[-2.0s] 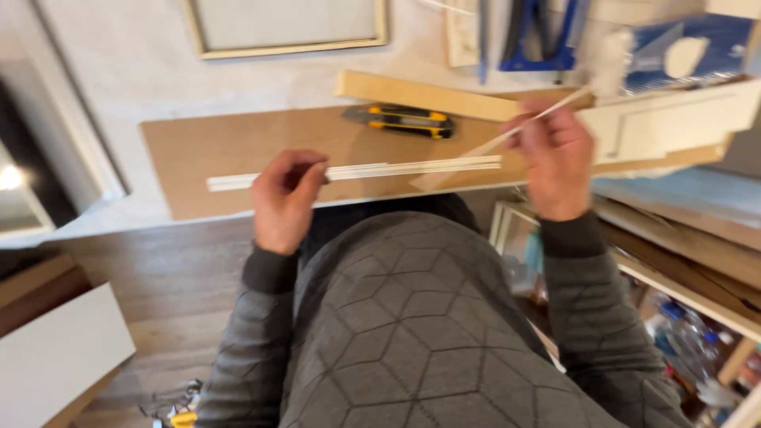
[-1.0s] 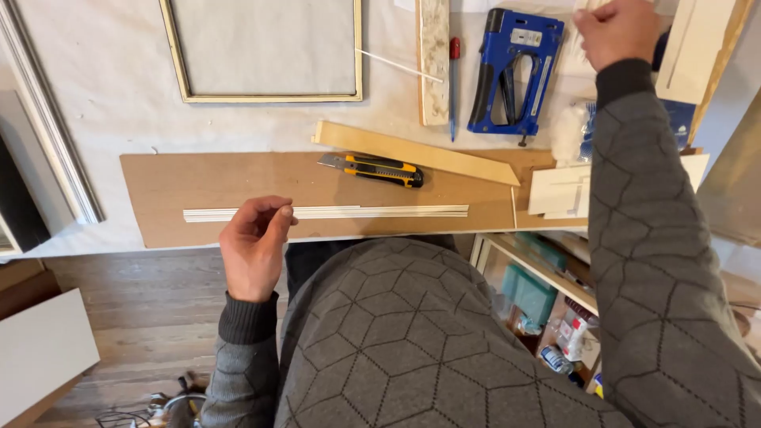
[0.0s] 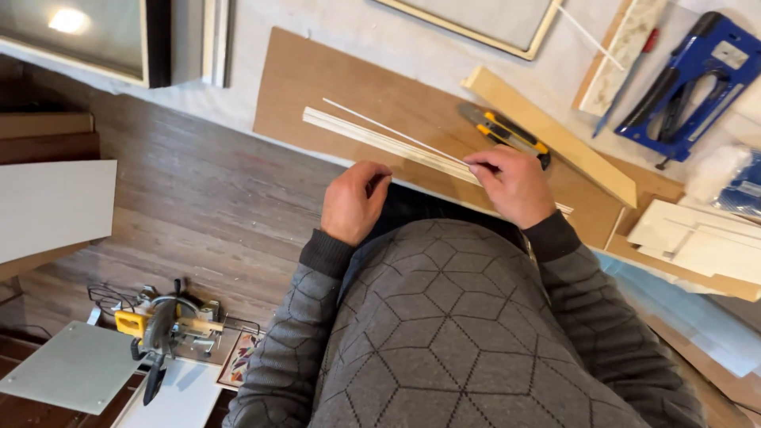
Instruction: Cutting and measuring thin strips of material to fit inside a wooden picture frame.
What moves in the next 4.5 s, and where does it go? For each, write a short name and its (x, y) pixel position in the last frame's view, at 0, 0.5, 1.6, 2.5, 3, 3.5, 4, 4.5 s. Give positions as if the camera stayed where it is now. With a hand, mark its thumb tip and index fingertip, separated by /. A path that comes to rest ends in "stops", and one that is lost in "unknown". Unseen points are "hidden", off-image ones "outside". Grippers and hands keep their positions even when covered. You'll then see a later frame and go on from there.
short thin white strip: (410, 139) (380, 135) stops
left hand: (387, 179)/(386, 172) (316, 154)/(315, 133) (323, 145)/(328, 121) (324, 148)/(329, 125) (345, 167)/(326, 118) (346, 171)/(325, 118) (347, 177)/(330, 129) (347, 174)/(328, 127)
right hand: (475, 166)/(471, 158) (441, 156)/(437, 148) (442, 156)/(442, 149) (448, 164)/(449, 159) (483, 149)/(486, 140) (400, 175)/(396, 157) stops

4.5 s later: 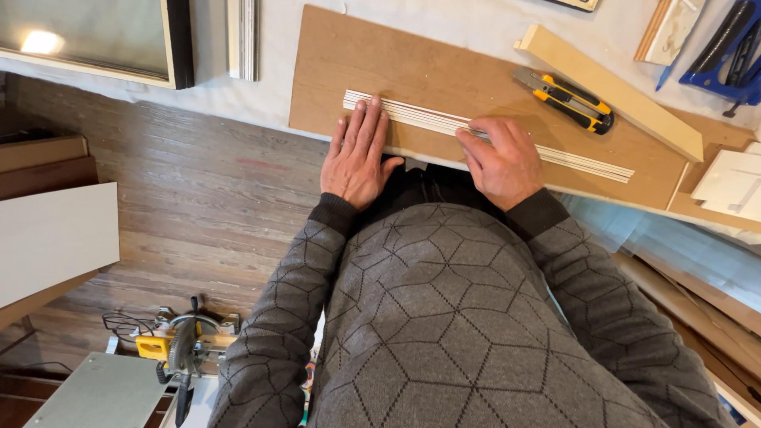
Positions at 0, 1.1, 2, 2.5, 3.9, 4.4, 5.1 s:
short thin white strip: (436, 113) (436, 112) (436, 113) (436, 112) (440, 117) (412, 110) (416, 110)
left hand: (403, 158)/(382, 110) (403, 153)/(383, 108) (376, 136)/(348, 101) (378, 139)/(353, 104) (374, 140)/(359, 103) (372, 140)/(359, 105) (378, 145)/(362, 104)
right hand: (468, 154)/(460, 135) (469, 155)/(460, 135) (467, 153)/(462, 132) (461, 150)/(455, 125) (454, 127)/(465, 125) (428, 133)/(423, 115) (418, 178)/(427, 113)

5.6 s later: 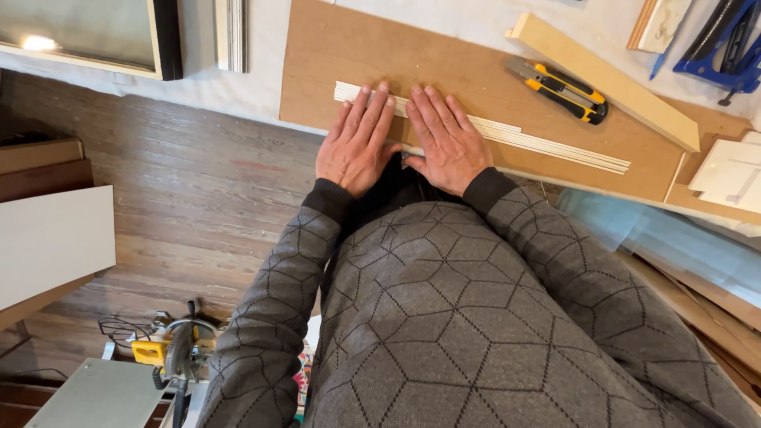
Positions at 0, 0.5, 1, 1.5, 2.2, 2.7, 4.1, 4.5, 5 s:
short thin white strip: (476, 118) (432, 106) (432, 106) (432, 106) (432, 106) (432, 106) hidden hidden hidden
mitred wooden frame piece: (606, 80) (606, 80) (616, 82) (634, 132) (582, 165) (524, 186) (468, 131) stops
left hand: (398, 142)/(387, 96) (403, 148)/(394, 99) (406, 153)/(396, 102) (406, 153)/(396, 103) (411, 156)/(403, 108) (405, 183)/(408, 179) (408, 182)/(415, 162) (409, 164)/(417, 133) (416, 139)/(425, 113)
right hand: (407, 163)/(411, 99) (490, 124)/(507, 76) (649, 128)/(666, 103) (610, 139)/(638, 119) (548, 167)/(566, 141) (471, 223)/(458, 194) (483, 148)/(489, 119) stops

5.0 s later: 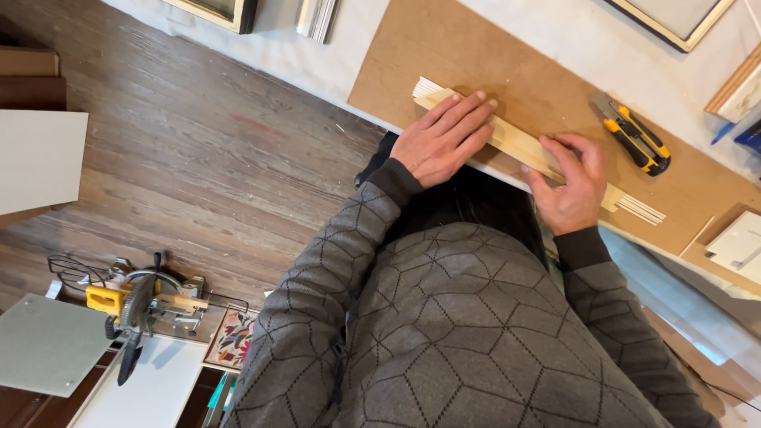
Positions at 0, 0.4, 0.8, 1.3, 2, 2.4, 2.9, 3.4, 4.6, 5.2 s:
mitred wooden frame piece: (518, 145) (517, 143) (517, 143) (518, 142) (519, 141) (528, 137) (505, 115) (509, 121) (522, 129) (525, 127)
yellow and black utility knife: (634, 134) (634, 134) (634, 134) (634, 134) (634, 134) (634, 134) (634, 134) (634, 134) (471, 55) (457, 64)
left hand: (471, 144)/(488, 121) (472, 142)/(483, 123) (472, 142)/(482, 124) (471, 142)/(483, 123) (471, 143)/(487, 119) (480, 144)/(492, 113) (448, 108)/(416, 127) (464, 92)/(421, 111) (476, 101)/(433, 127) (479, 101)/(434, 127)
right hand: (527, 169)/(545, 141) (527, 169)/(545, 142) (526, 168)/(544, 145) (526, 167)/(545, 144) (526, 169)/(541, 141) (528, 167)/(532, 140) (518, 168)/(529, 125) (525, 173)/(530, 128) (505, 66)/(469, 49) (499, 67)/(458, 64)

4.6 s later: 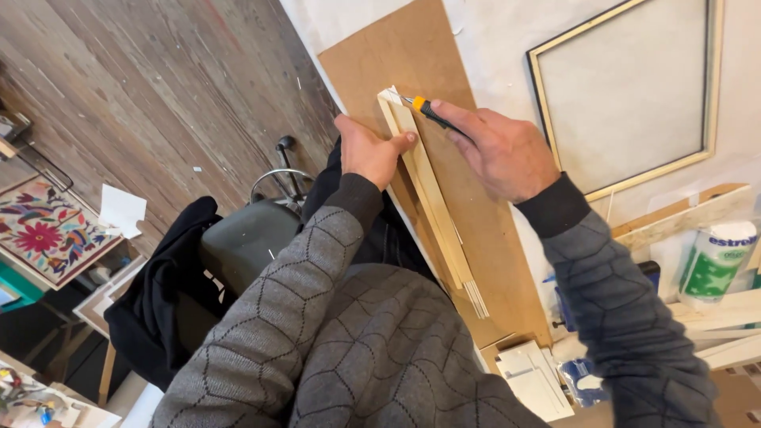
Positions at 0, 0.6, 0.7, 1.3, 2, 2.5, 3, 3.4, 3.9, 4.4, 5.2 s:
yellow and black utility knife: (438, 115) (423, 113) (422, 112) (442, 121) (454, 123) (423, 115) (445, 122) (431, 115) (438, 118) (425, 112) (444, 123)
right hand: (453, 139)/(440, 99) (449, 134)/(422, 101) (450, 132)/(423, 101) (471, 145)/(444, 112) (480, 147)/(456, 111) (446, 136)/(424, 103) (469, 143)/(446, 112) (456, 138)/(434, 105) (463, 140)/(440, 108) (451, 137)/(428, 102) (468, 144)/(445, 111)

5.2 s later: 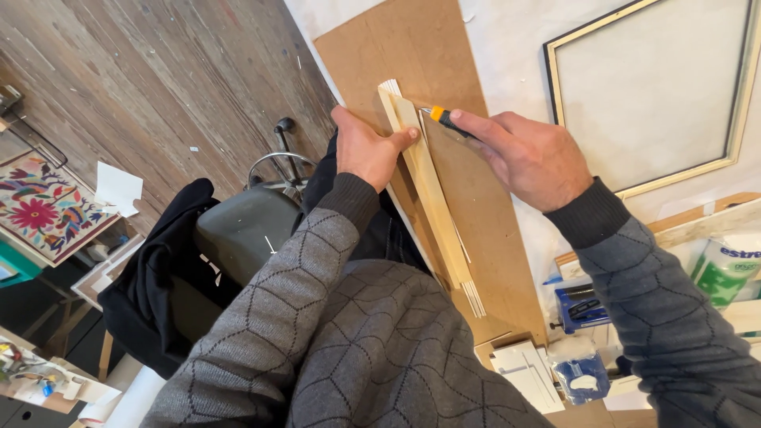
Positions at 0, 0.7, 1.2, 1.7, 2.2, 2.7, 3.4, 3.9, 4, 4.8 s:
yellow and black utility knife: (451, 121) (424, 110) (450, 120) (425, 110) (449, 120) (421, 108) (426, 108) (437, 116) (448, 123) (427, 107)
right hand: (475, 145)/(454, 110) (453, 132)/(428, 98) (480, 147)/(456, 110) (452, 134)/(428, 99) (478, 148)/(456, 112) (449, 135)/(426, 98) (457, 134)/(434, 98) (464, 144)/(441, 108) (473, 149)/(451, 113) (454, 133)/(432, 96)

